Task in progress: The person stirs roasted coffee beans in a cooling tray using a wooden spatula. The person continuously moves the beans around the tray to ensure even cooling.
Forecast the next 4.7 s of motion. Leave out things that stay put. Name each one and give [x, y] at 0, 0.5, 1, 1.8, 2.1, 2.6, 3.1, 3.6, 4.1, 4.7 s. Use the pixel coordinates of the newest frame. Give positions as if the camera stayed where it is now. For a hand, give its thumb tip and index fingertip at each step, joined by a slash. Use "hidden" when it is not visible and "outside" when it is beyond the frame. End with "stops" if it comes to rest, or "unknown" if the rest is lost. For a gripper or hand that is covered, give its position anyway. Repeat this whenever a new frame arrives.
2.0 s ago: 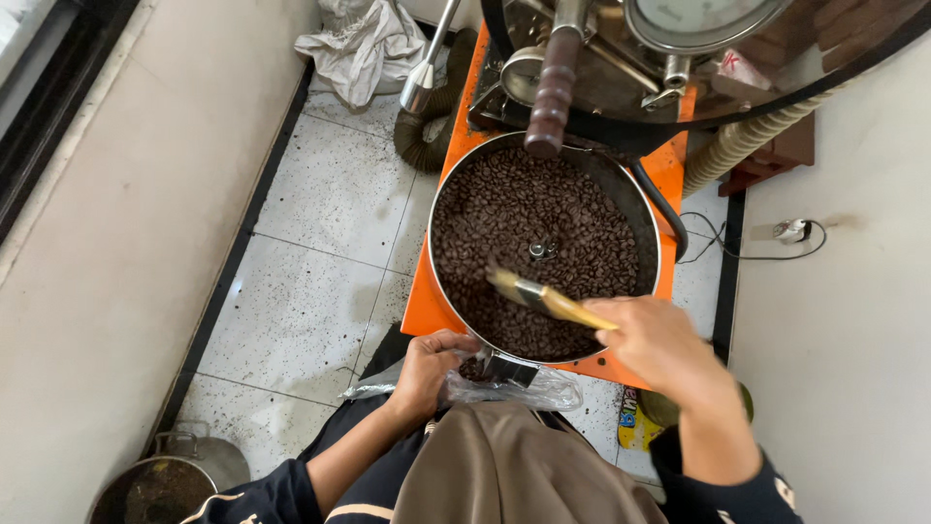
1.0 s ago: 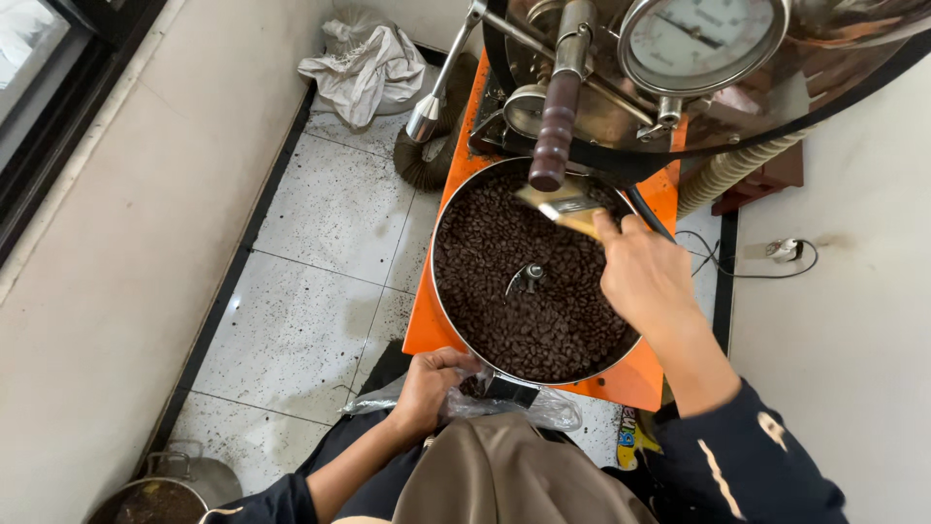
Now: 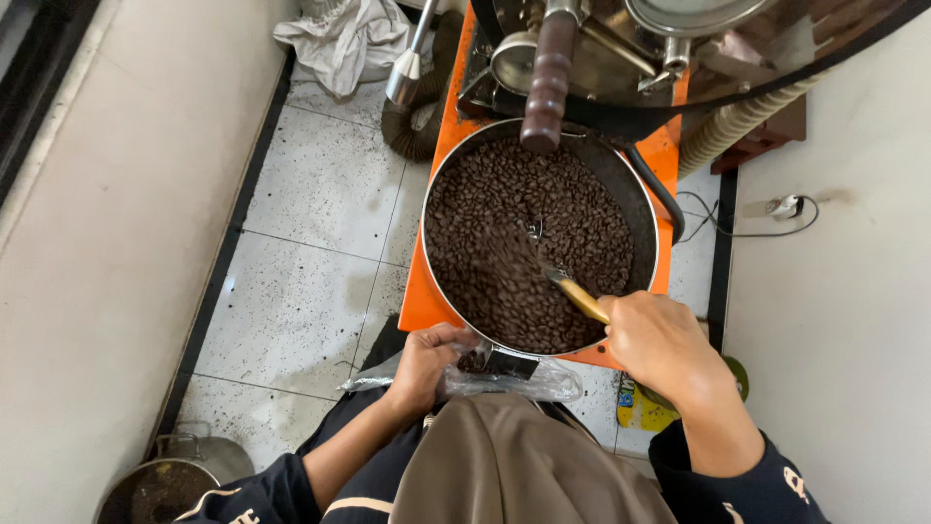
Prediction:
wooden-handled brush: [576, 294] [565, 314] [522, 293] [536, 299] [566, 186] [586, 279] [583, 302] [599, 306] [558, 263] [571, 281]
right hand: [627, 322]/[611, 325] [611, 326]/[601, 343] [587, 319]/[551, 296] [598, 315]/[547, 286] [621, 219]/[596, 190] [642, 307]/[626, 285] [623, 310]/[618, 325] [651, 315]/[641, 322] [618, 294]/[595, 275] [664, 301]/[594, 278]

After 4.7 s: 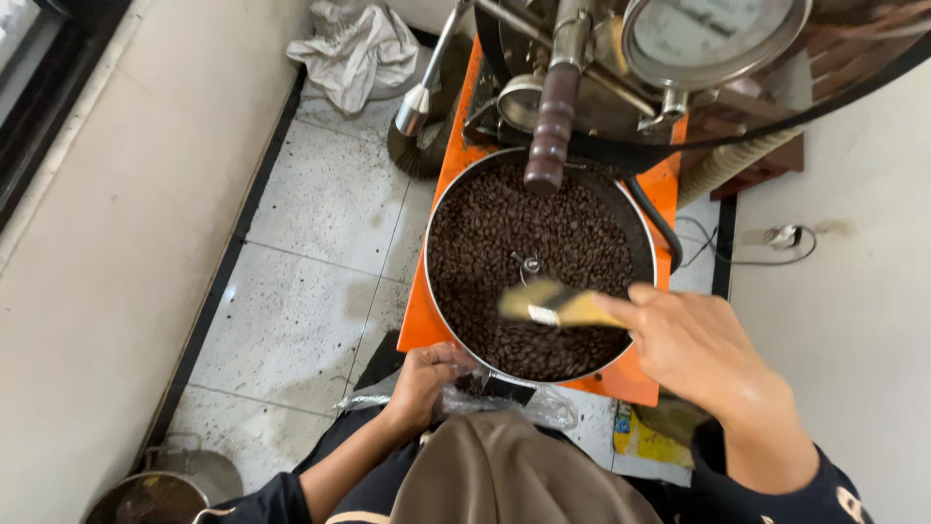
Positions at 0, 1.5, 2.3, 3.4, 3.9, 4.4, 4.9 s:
wooden-handled brush: [567, 307] [566, 329] [527, 311] [552, 256] [592, 283] [603, 320] [596, 321]
right hand: [659, 331]/[591, 305] [620, 354]/[602, 363] [583, 330]/[558, 312] [617, 273]/[585, 264] [631, 315]/[624, 294] [666, 339]/[636, 336] [647, 335]/[646, 347]

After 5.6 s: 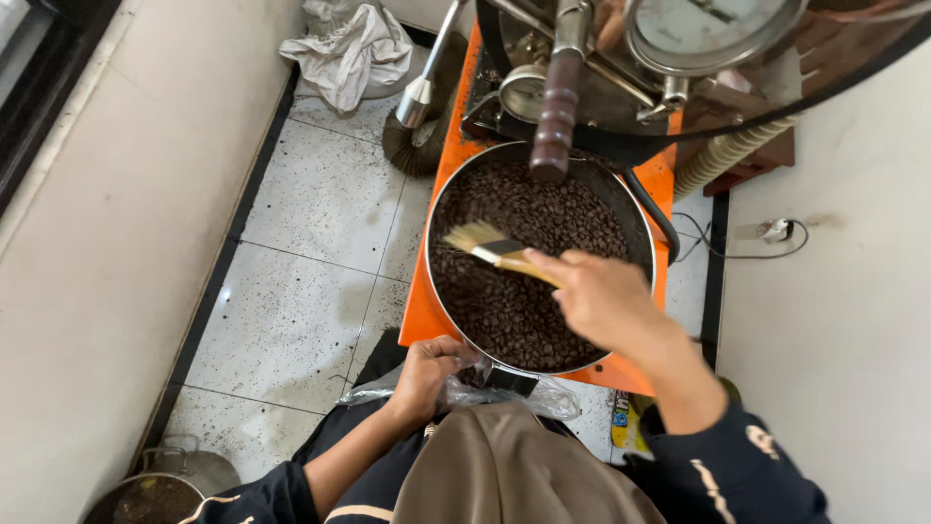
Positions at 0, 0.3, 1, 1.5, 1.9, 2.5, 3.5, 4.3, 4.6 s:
wooden-handled brush: [509, 256] [509, 301] [546, 317] [593, 256] [598, 298] [577, 310] [534, 326] [589, 292] [583, 305]
right hand: [564, 289]/[533, 258] [564, 329]/[522, 302] [615, 331]/[542, 309] [643, 289]/[621, 265] [663, 320]/[621, 301] [626, 327]/[603, 309] [589, 338]/[539, 314] [641, 322]/[612, 292] [649, 337]/[613, 313]

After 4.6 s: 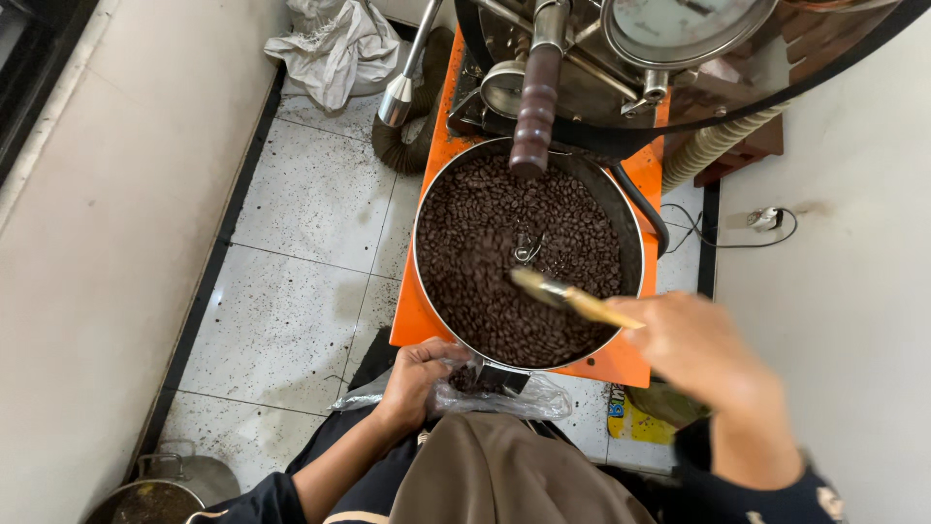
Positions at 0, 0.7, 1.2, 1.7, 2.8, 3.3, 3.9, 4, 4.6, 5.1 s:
wooden-handled brush: [573, 300] [523, 322] [594, 297] [505, 261] [589, 244] [606, 299] [580, 314] [567, 324] [507, 324] [492, 243]
right hand: [639, 330]/[603, 307] [571, 331]/[548, 320] [658, 306]/[638, 313] [568, 298]/[537, 275] [638, 270]/[616, 248] [673, 317]/[629, 302] [639, 330]/[607, 326] [628, 347]/[595, 346] [579, 350]/[536, 351] [543, 283]/[521, 252]

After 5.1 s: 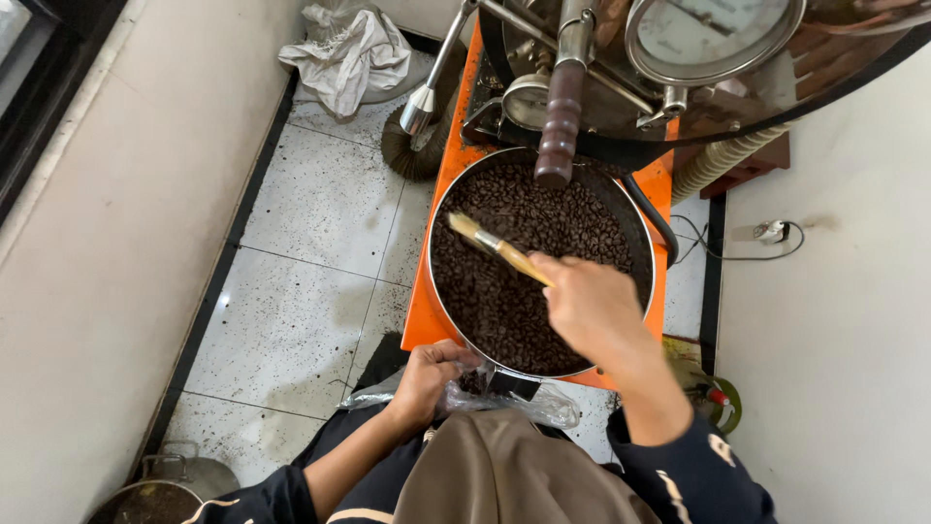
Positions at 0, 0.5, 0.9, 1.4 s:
wooden-handled brush: [505, 250] [545, 295] [588, 244] [603, 341]
right hand: [555, 291]/[533, 260] [607, 326]/[570, 304] [622, 288]/[607, 254] [692, 365]/[625, 342]

